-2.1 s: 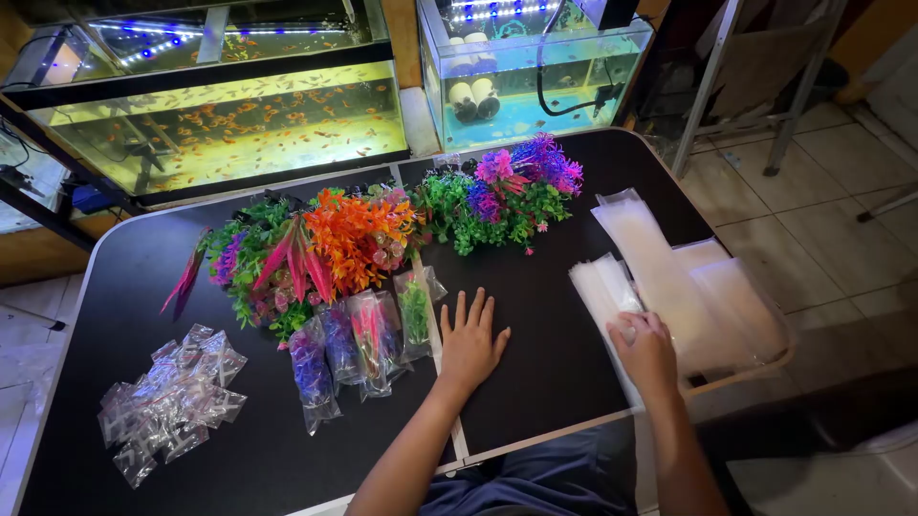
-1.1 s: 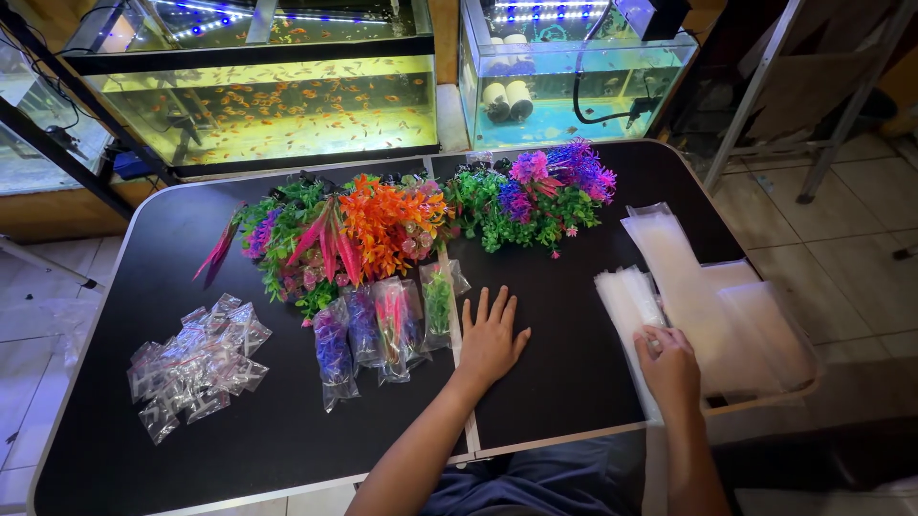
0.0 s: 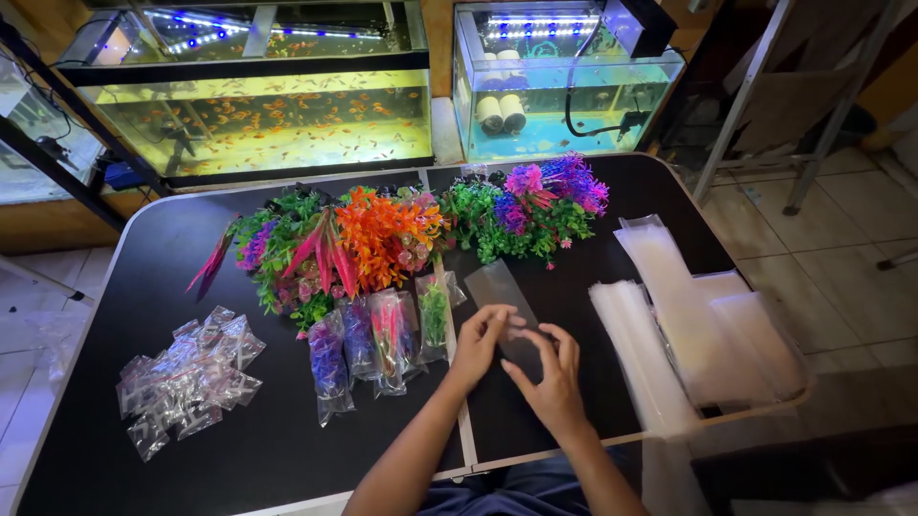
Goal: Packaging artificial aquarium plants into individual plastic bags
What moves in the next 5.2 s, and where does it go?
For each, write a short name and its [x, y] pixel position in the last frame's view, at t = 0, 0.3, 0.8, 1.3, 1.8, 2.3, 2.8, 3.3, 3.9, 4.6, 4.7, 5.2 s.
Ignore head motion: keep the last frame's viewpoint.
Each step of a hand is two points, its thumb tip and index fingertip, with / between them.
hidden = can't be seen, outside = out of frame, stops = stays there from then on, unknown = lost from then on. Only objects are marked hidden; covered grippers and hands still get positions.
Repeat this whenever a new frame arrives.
clear plastic bag: [509, 318] [510, 333] [506, 340] [508, 343] [500, 340] [503, 342] [505, 337] [518, 352] [547, 359] [553, 373] [556, 374] [576, 378]
left hand: [502, 314]/[517, 311] [495, 309]/[510, 308] [487, 304]/[486, 312] [490, 306]/[486, 319] [480, 303]/[470, 293] [474, 300]/[476, 303] [468, 297]/[472, 298] [490, 310]/[491, 314] [544, 330]/[540, 327] [555, 369]/[543, 356] [557, 377]/[548, 361] [544, 390]/[568, 364]
right hand: [509, 363]/[526, 335] [533, 355]/[531, 348] [530, 363]/[527, 369] [534, 361]/[531, 376] [532, 364]/[525, 363] [530, 366]/[532, 370] [535, 365]/[546, 369] [543, 373]/[541, 343] [533, 377]/[526, 376] [535, 398]/[545, 379] [535, 400]/[545, 371] [545, 404]/[570, 362]

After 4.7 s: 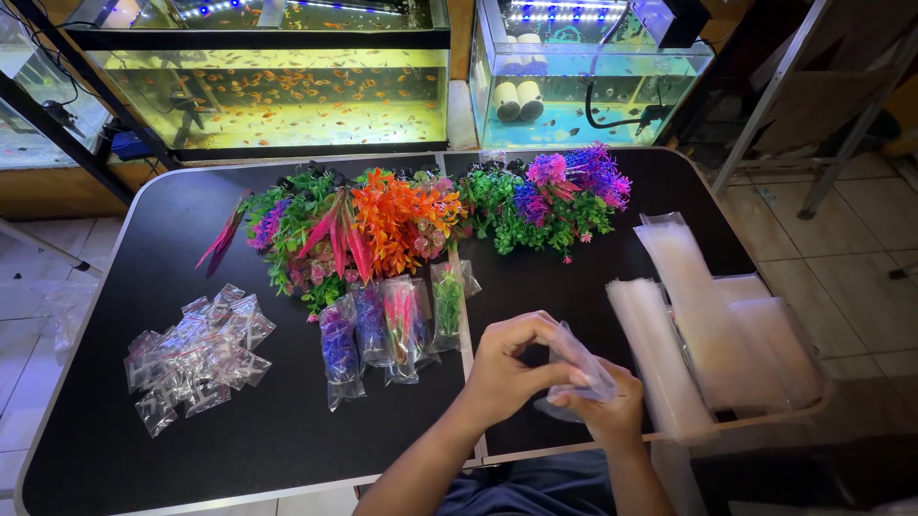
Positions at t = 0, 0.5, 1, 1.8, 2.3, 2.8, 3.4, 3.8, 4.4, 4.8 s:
clear plastic bag: [579, 373] [601, 378] [607, 366] [603, 356] [590, 356] [600, 375] [599, 376] [591, 367] [581, 362] [578, 367]
left hand: [590, 379]/[579, 362] [578, 392]/[600, 365] [608, 412]/[596, 338] [592, 380]/[598, 335] [584, 379]/[583, 338] [574, 389]/[578, 347] [567, 385]/[593, 354] [552, 386]/[587, 349] [553, 370]/[557, 364] [595, 438]/[575, 327]
right hand: [552, 396]/[562, 368] [562, 401]/[589, 360] [580, 393]/[590, 367] [553, 388]/[576, 348] [557, 374]/[567, 354] [560, 419]/[576, 333] [609, 386]/[606, 369] [611, 387]/[619, 381] [596, 395]/[616, 388] [600, 389]/[616, 384]

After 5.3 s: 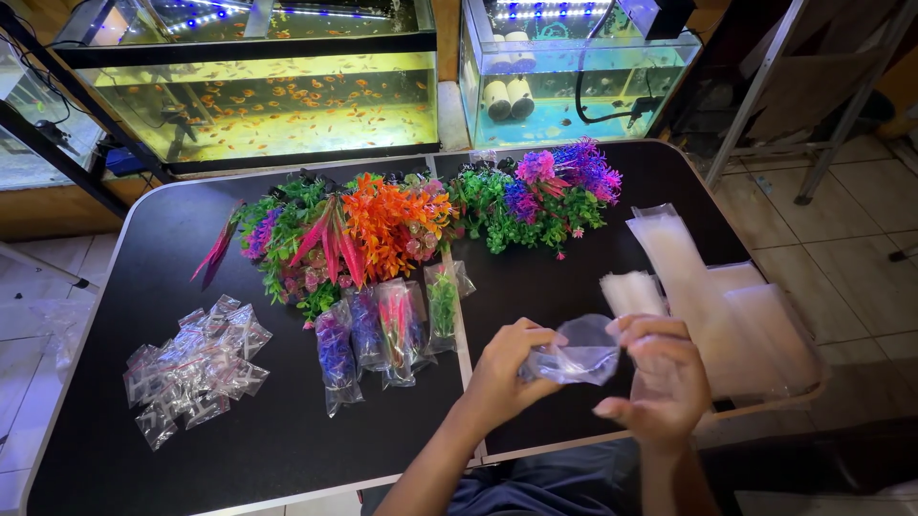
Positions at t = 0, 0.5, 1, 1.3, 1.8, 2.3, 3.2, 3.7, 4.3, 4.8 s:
clear plastic bag: [575, 354] [558, 340] [556, 333] [570, 329] [551, 338] [553, 340] [557, 369] [555, 385] stops
left hand: [569, 376]/[561, 343] [560, 363]/[531, 335] [568, 385]/[526, 320] [491, 353]/[530, 321] [540, 346]/[538, 347] [535, 353]/[546, 350] [532, 368]/[522, 356] [566, 406]/[544, 376] [558, 395]/[547, 377] [547, 400]/[563, 360]
right hand: [601, 414]/[636, 350] [569, 365]/[579, 360] [573, 357]/[579, 356] [583, 361]/[585, 359] [580, 374]/[582, 369] [589, 377]/[577, 349] [597, 366]/[593, 361] [582, 390]/[580, 379] [574, 405]/[568, 364] [586, 405]/[598, 394]

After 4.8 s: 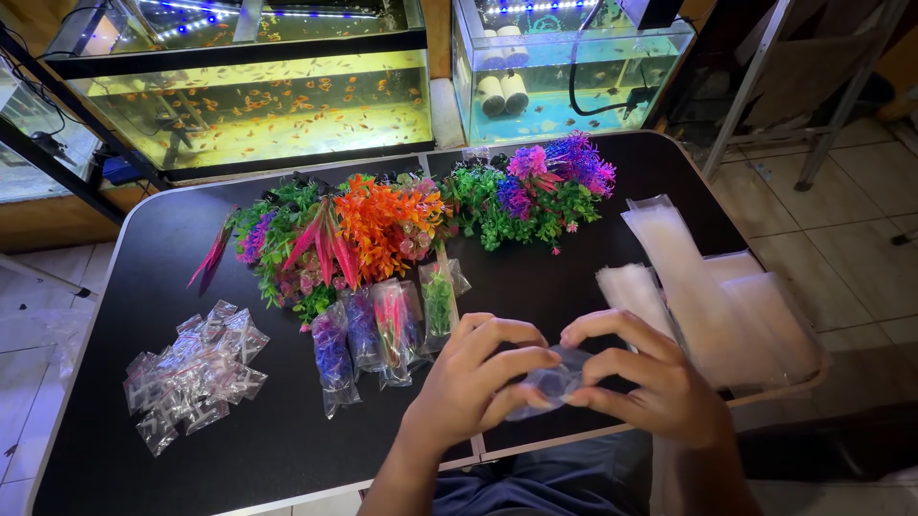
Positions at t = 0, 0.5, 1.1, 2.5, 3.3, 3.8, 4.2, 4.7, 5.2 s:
clear plastic bag: [549, 381] [559, 353] [560, 364] [566, 366] [524, 382] [502, 344] [502, 341] [496, 338] [494, 335]
pink and purple artificial plant: [526, 162] [526, 162] [526, 162] [526, 162] [526, 162] [526, 162] [526, 162] [531, 156] [541, 134]
left hand: [535, 395]/[552, 355] [572, 412]/[538, 310] [566, 368]/[538, 336] [556, 396]/[544, 339] [527, 385]/[515, 338] [495, 367]/[494, 319] [491, 369]/[495, 315] [485, 367]/[488, 315] [482, 367]/[487, 315]
right hand: [577, 400]/[589, 388] [574, 375]/[595, 366] [555, 402]/[570, 379] [553, 408]/[570, 393] [593, 478]/[584, 382] [558, 267]/[560, 256] [548, 165]/[551, 153] [529, 165]/[532, 157] [558, 125]/[571, 117]

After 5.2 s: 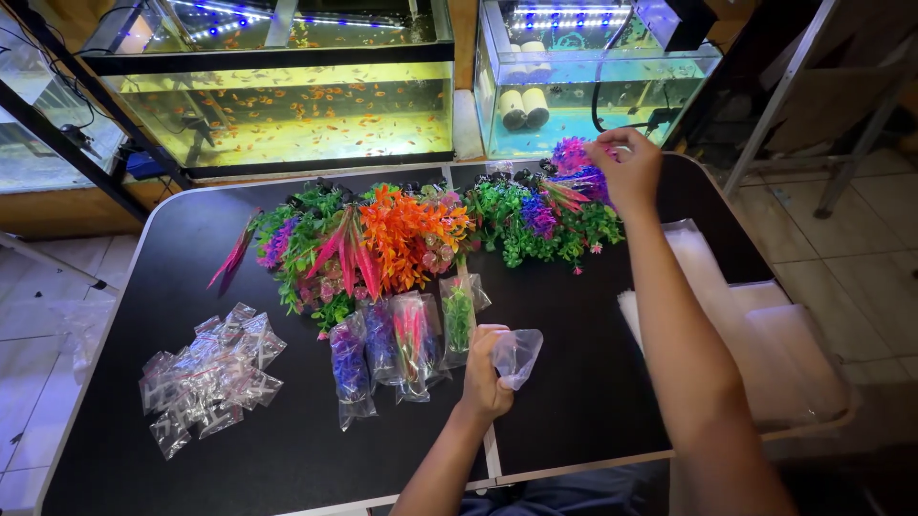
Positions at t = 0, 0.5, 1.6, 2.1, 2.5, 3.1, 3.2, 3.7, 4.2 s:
clear plastic bag: [515, 357] [509, 349] [507, 343] [513, 341] [524, 343] [524, 348] [528, 348] [532, 349] [533, 338]
pink and purple artificial plant: [572, 156] [572, 274] [573, 324] [568, 322] [643, 288] [634, 317] [630, 318] [614, 318] [622, 311]
left hand: [503, 390]/[508, 336] [498, 383]/[506, 335] [501, 379]/[504, 327] [506, 376]/[504, 323] [521, 376]/[506, 325] [534, 373]/[513, 323] [534, 374]/[516, 324] [543, 375]/[519, 327] [542, 363]/[510, 325]
right hand: [586, 146]/[600, 139] [584, 263]/[582, 241] [548, 366]/[569, 316] [553, 334]/[564, 310] [605, 296]/[661, 248] [579, 335]/[636, 272] [587, 334]/[638, 270] [573, 325]/[623, 277] [580, 316]/[629, 270]

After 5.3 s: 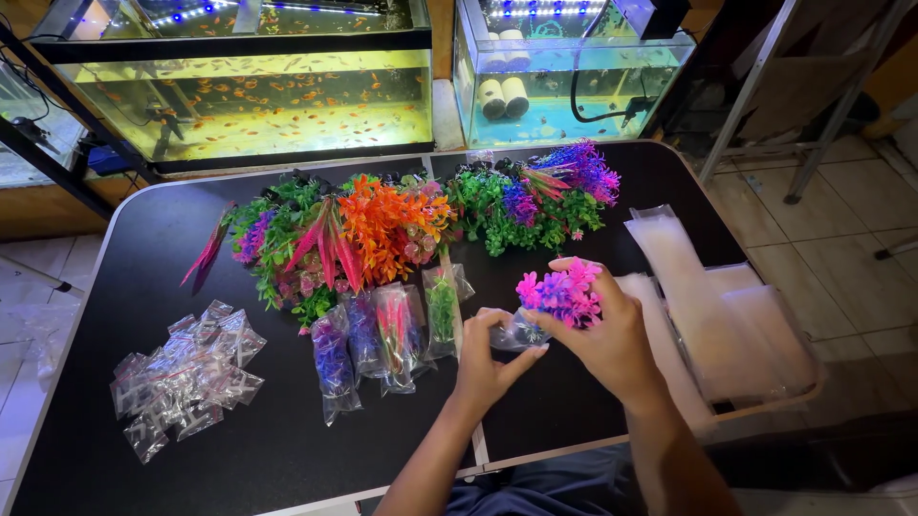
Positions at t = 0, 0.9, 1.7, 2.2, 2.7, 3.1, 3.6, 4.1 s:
clear plastic bag: [516, 334] [535, 336] [539, 339] [535, 352] [536, 373] [540, 394] [545, 405] [548, 397]
pink and purple artificial plant: [558, 298] [571, 298] [569, 301] [541, 303] [513, 303] [512, 319] [537, 316] [548, 313]
left hand: [545, 353]/[509, 321] [565, 354]/[549, 315] [576, 358]/[545, 309] [558, 345]/[530, 302] [552, 333]/[533, 309] [547, 333]/[531, 289] [577, 345]/[559, 295] [565, 324]/[559, 277]
right hand: [528, 315]/[553, 264] [545, 321]/[553, 267] [565, 318]/[579, 288] [558, 389]/[567, 273] [516, 386]/[517, 335] [511, 388]/[512, 362] [512, 368]/[503, 359] [533, 348]/[540, 338]

